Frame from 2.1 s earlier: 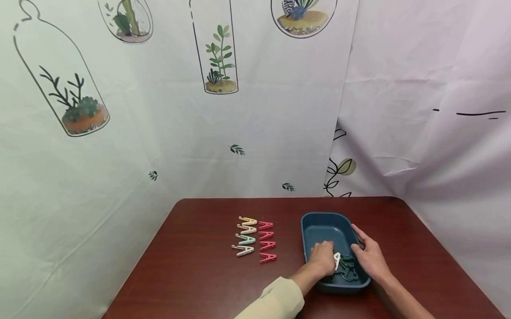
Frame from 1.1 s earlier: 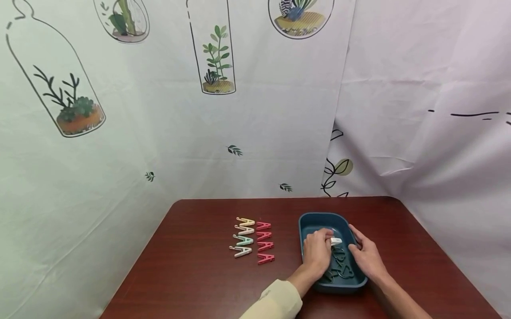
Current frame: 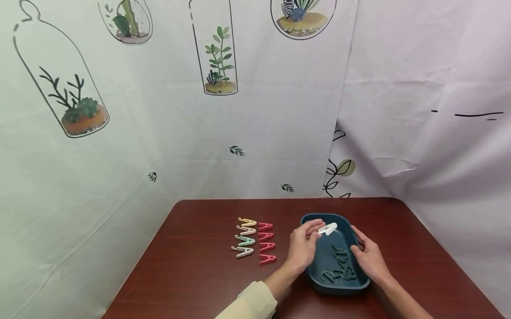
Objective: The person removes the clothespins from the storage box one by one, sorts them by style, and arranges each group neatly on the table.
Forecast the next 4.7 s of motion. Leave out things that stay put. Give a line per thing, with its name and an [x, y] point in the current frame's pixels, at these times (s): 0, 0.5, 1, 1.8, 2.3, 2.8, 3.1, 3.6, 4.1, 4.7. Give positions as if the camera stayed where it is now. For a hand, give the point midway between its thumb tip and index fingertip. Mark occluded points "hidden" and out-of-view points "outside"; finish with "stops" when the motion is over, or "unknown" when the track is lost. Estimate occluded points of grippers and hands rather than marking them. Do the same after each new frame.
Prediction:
white clothespin: [328, 229] [311, 227] [285, 235] [250, 254] [246, 261] [245, 264] stops
left hand: [320, 229] [299, 226] [270, 231] [234, 251] [230, 256] [228, 258] [228, 259] [228, 260] [228, 260] [223, 258]

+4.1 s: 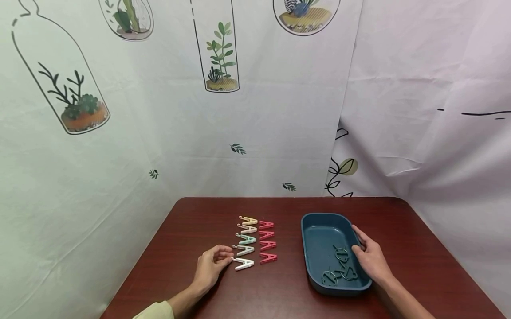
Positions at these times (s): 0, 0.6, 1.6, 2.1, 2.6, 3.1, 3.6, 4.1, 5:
dark green clothespin: [341, 253] [341, 253] [341, 253] [341, 253] [341, 253] [341, 253] [342, 256] [343, 258] [346, 263]
left hand: [228, 258] [223, 256] [250, 201] [301, 205] [329, 223] [328, 234] [335, 245] [336, 251] [342, 257]

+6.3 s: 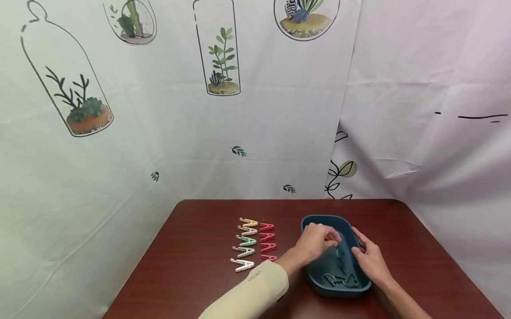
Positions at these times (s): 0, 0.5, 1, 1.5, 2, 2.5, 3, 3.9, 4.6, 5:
dark green clothespin: [339, 252] [321, 232] [285, 212] [249, 205] [230, 214] [229, 225] stops
left hand: [338, 246] [316, 226] [277, 207] [237, 203] [217, 215] [215, 225] [214, 229] [214, 230] [208, 227] [205, 209]

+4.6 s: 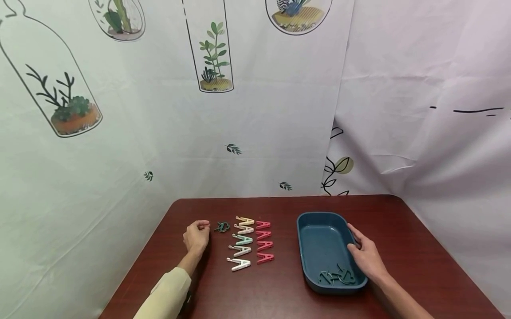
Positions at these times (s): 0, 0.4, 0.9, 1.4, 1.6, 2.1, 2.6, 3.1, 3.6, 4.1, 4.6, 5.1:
dark green clothespin: [346, 276] [346, 276] [346, 276] [346, 276] [346, 276] [346, 276] [346, 276] [346, 276] [345, 277] [346, 274] [347, 273] [342, 265]
left hand: [203, 227] [200, 208] [244, 199] [297, 212] [311, 222] [325, 231] [338, 253] [339, 259] [337, 269] [342, 267] [343, 267] [339, 258]

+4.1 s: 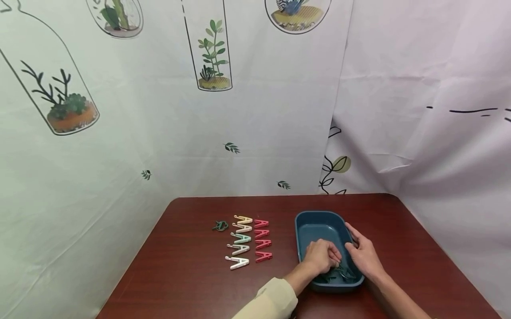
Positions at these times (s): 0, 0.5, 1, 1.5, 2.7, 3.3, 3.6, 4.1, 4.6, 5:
dark green clothespin: [344, 272] [345, 271] [340, 263] [323, 250] [246, 220] [220, 228] [216, 232] [219, 239] stops
left hand: [340, 265] [341, 265] [337, 257] [318, 244] [235, 218] [208, 226] [205, 231] [207, 237] stops

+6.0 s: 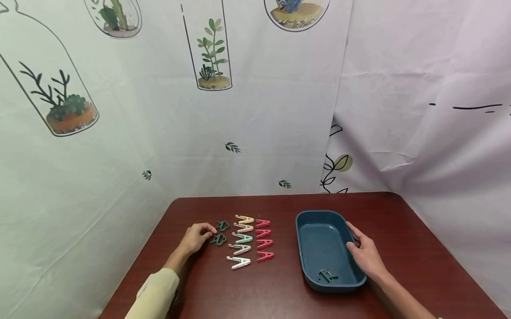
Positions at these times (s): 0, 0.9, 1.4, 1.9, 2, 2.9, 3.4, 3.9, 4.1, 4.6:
left hand: [208, 237] [204, 217] [229, 204] [276, 208] [284, 211] [328, 245] [334, 262] [331, 271] stops

